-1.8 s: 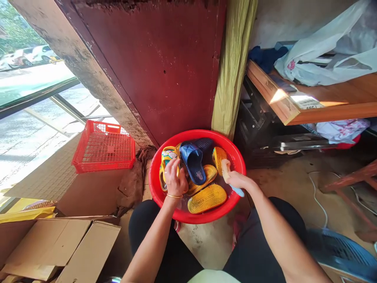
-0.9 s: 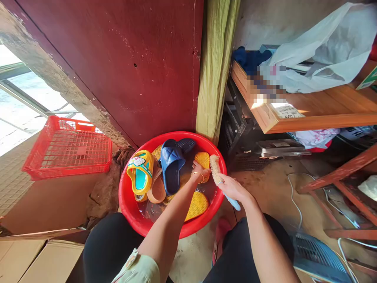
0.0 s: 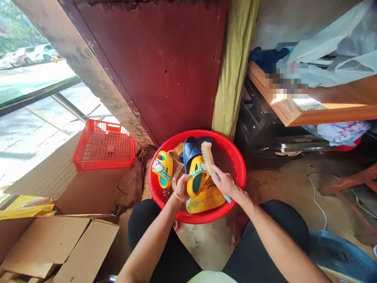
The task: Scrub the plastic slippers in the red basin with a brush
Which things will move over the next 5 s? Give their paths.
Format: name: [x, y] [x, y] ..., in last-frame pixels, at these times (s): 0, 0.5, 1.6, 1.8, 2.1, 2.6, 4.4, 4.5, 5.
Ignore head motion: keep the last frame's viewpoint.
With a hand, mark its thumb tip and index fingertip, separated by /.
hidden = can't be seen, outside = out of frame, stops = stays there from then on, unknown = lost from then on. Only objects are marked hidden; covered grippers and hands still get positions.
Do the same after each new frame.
scrub brush with light blue handle: [211, 165] [214, 167] [207, 189] [212, 170] [213, 155] [216, 156] [214, 166] stops
yellow cartoon clog with teal insole: [163, 168] [163, 168] [163, 168] [163, 168] [163, 168] [163, 168] [163, 168] [163, 168] [170, 164]
yellow cartoon clog with teal insole: [197, 176] [194, 171] [182, 164] [188, 169] [197, 177] [195, 174] [211, 190] [210, 191] [209, 188]
left hand: [192, 177]/[201, 176] [187, 170]/[198, 168] [176, 161]/[190, 160] [179, 162]/[194, 161] [187, 166]/[202, 168] [187, 165]/[196, 164] [216, 171]/[214, 176] [219, 175]/[215, 176] [184, 174]/[176, 159]
right hand: [215, 178]/[211, 166] [220, 181]/[215, 169] [222, 199]/[209, 187] [219, 185]/[213, 173] [218, 172]/[213, 160] [221, 174]/[217, 162] [221, 179]/[217, 171] [220, 179]/[216, 172] [224, 177]/[218, 169]

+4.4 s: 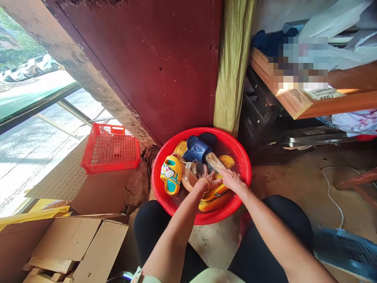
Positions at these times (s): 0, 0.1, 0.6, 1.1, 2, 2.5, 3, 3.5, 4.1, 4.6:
scrub brush with light blue handle: [217, 165] [217, 166] [218, 164] [224, 160] [237, 152] [235, 153] [231, 160] [206, 172] [220, 155] [211, 162]
yellow cartoon clog with teal insole: [171, 174] [171, 174] [171, 165] [172, 169] [196, 140] [203, 142] [203, 162] [196, 153] stops
tan flip-flop: [190, 177] [190, 177] [190, 177] [190, 180] [214, 152] [221, 146] [217, 144] stops
plain yellow slide slipper: hidden hidden hidden hidden [175, 180] [175, 180] [175, 180] [175, 188] stops
left hand: [219, 170]/[217, 174] [222, 174]/[218, 175] [186, 175]/[177, 160] [184, 179]/[181, 164] [202, 151]/[204, 145] [206, 157]/[210, 149] [199, 165]/[202, 151] [176, 180]/[167, 169] [172, 187]/[172, 173] [171, 179]/[172, 172]

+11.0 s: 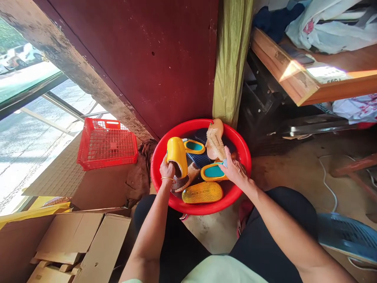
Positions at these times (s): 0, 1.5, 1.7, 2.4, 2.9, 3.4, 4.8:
scrub brush with light blue handle: [217, 145] [217, 149] [205, 154] [208, 161] [210, 155] [205, 155] [217, 152]
tan flip-flop: [190, 174] [190, 168] [191, 171] [190, 182] [177, 151] [184, 161] [181, 171]
right hand: [220, 165]/[225, 147] [228, 163]/[228, 150] [220, 166]/[218, 153] [222, 170]/[214, 165] [219, 166]/[216, 156] [214, 167]/[210, 155] [229, 165]/[226, 153]

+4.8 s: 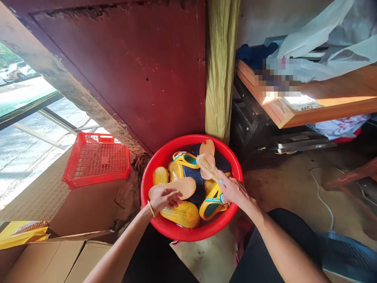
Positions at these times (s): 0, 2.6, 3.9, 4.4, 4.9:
scrub brush with light blue handle: [210, 169] [186, 175] [191, 168] [201, 161] [219, 158]
yellow cartoon clog with teal insole: [187, 160] [181, 192] hidden [167, 179] [166, 177]
tan flip-flop: [173, 189] [178, 198] stops
left hand: [181, 188]/[180, 190] [182, 187]/[181, 174] unknown
right hand: [222, 183]/[219, 170] [202, 188]/[195, 177] [203, 188]/[198, 174] [211, 180]/[209, 166] [223, 175]/[226, 159]

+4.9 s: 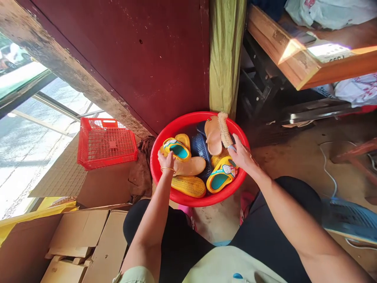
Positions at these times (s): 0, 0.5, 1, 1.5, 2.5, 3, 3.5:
scrub brush with light blue handle: [225, 132] [220, 138] [203, 140] [197, 146] [209, 157] [203, 146] [194, 146]
yellow cartoon clog with teal insole: [222, 175] [220, 174] [193, 158] [195, 160] [186, 158] [185, 157] hidden
right hand: [229, 149]/[233, 133] [229, 152]/[230, 138] [217, 159]/[212, 147] [217, 161]/[209, 151] [219, 170]/[213, 162] [211, 165]/[206, 154] [212, 161]/[206, 151]

